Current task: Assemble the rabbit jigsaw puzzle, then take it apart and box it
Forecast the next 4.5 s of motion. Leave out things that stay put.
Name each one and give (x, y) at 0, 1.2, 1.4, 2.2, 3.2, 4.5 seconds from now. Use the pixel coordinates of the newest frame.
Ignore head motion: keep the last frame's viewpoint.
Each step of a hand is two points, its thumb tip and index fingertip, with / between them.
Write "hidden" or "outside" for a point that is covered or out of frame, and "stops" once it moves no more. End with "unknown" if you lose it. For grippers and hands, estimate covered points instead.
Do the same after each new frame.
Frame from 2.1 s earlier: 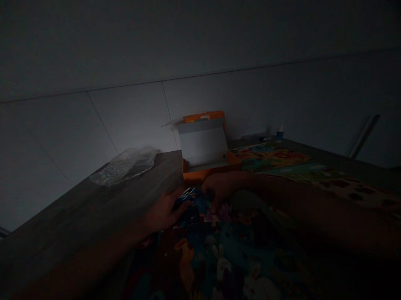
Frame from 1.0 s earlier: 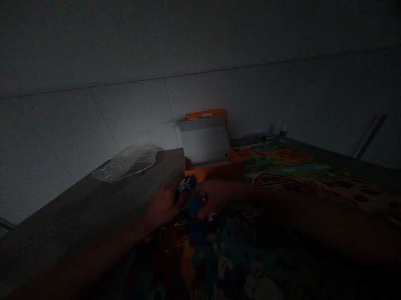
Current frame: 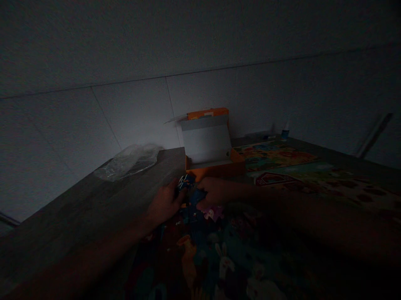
stack of dark blue puzzle pieces: (187, 182) (186, 191) (185, 191) (192, 189) (189, 185) (189, 195)
right hand: (201, 208)/(203, 204) (191, 212)/(191, 205) (191, 209)/(193, 203) (194, 191)/(200, 193) (195, 186)/(195, 185) (190, 202)/(185, 191)

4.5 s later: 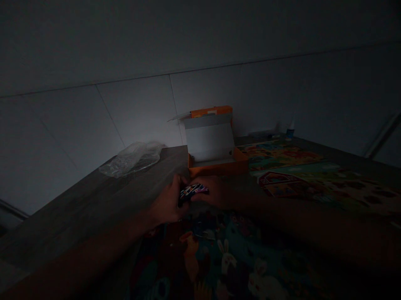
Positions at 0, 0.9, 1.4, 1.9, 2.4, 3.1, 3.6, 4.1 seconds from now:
stack of dark blue puzzle pieces: (192, 192) (222, 159) stops
stack of pink and purple puzzle pieces: hidden hidden hidden hidden hidden (219, 203) (204, 219) (186, 209)
blue puzzle piece: hidden (178, 213) (178, 213) (178, 213) (174, 209) (173, 210) (173, 210) (166, 215)
left hand: (186, 202)/(187, 186) (184, 190)/(187, 182) (183, 198)/(177, 197) (166, 227)/(166, 213) (163, 229)/(166, 217) (172, 234)/(162, 229) (165, 223)/(163, 227) (151, 220)/(153, 228)
right hand: (192, 200)/(188, 188) (223, 157)/(224, 157) (222, 171)/(222, 167) (237, 225)/(243, 218) (237, 200)/(229, 200) (230, 207)/(222, 203) (213, 232)/(205, 217) (181, 219)/(189, 217)

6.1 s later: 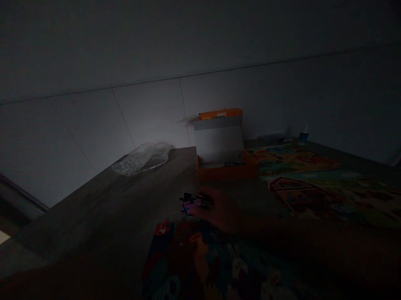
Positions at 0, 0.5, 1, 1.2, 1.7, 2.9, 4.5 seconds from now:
rabbit jigsaw puzzle: (231, 263) (231, 263) (231, 263) (231, 264) (231, 264) (231, 247) (224, 235)
stack of pink and purple puzzle pieces: (195, 203) (199, 202) (197, 218) (199, 220) (199, 211) (202, 213) (204, 200)
right hand: (192, 211)/(195, 206) (196, 207)/(199, 206) (197, 231)/(197, 220) (197, 234)/(198, 222) (201, 221)/(200, 210) (202, 230)/(200, 209) (202, 208)/(206, 206)

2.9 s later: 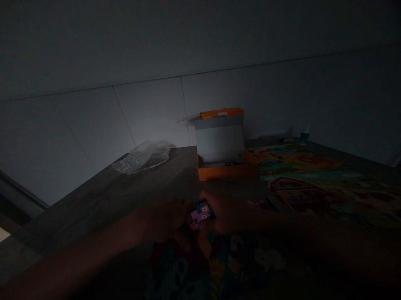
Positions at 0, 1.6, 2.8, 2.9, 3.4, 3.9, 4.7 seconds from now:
rabbit jigsaw puzzle: (231, 246) (224, 232) stops
stack of pink and purple puzzle pieces: (202, 212) (204, 199) (205, 200) (207, 195) (206, 194) (201, 200) (198, 208)
right hand: (202, 229)/(200, 208) (202, 207)/(206, 205) (202, 208)/(199, 207) (202, 203)/(201, 201) (201, 203)/(202, 198) (201, 206)/(196, 198) (200, 218)/(199, 210)

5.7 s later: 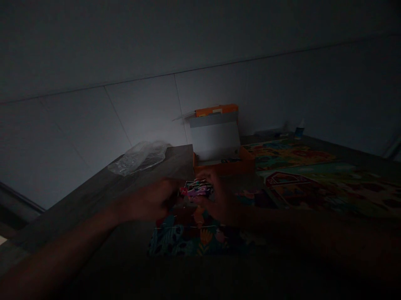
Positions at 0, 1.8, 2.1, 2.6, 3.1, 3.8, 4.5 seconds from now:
stack of pink and purple puzzle pieces: (199, 188) (228, 158) (224, 161) stops
orange puzzle piece: (199, 216) (200, 207) (198, 189) (212, 161) hidden hidden hidden
left hand: (183, 205)/(188, 202) (197, 206)/(194, 200) (194, 186)/(189, 185) (215, 163)/(216, 162) (215, 175)/(218, 164) (237, 210)/(233, 192) (227, 205)/(228, 199)
right hand: (197, 196)/(198, 180) (229, 155)/(233, 159) (221, 161)/(227, 167) (235, 159)/(236, 163) unknown

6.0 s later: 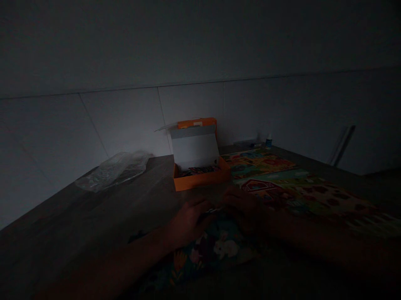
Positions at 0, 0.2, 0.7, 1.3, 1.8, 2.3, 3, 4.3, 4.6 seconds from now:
bunch of teal puzzle pieces: (214, 212) (217, 206) (214, 203) (216, 209) (219, 209) (222, 210) (223, 214) (226, 211) (225, 206)
left hand: (214, 216)/(216, 215) (215, 212)/(215, 215) (211, 208)/(211, 212) (206, 231)/(215, 213) (211, 212)/(213, 212) (208, 213)/(206, 218) (206, 230)/(211, 229) (206, 239)/(221, 246) (205, 219)/(210, 228)
right hand: (227, 206)/(218, 208) (233, 201)/(222, 200) (225, 217)/(216, 215) (219, 213)/(213, 206) (222, 208)/(221, 208) (224, 217)/(223, 211) (228, 222)/(224, 214) (235, 212)/(229, 205) (235, 206)/(230, 203)

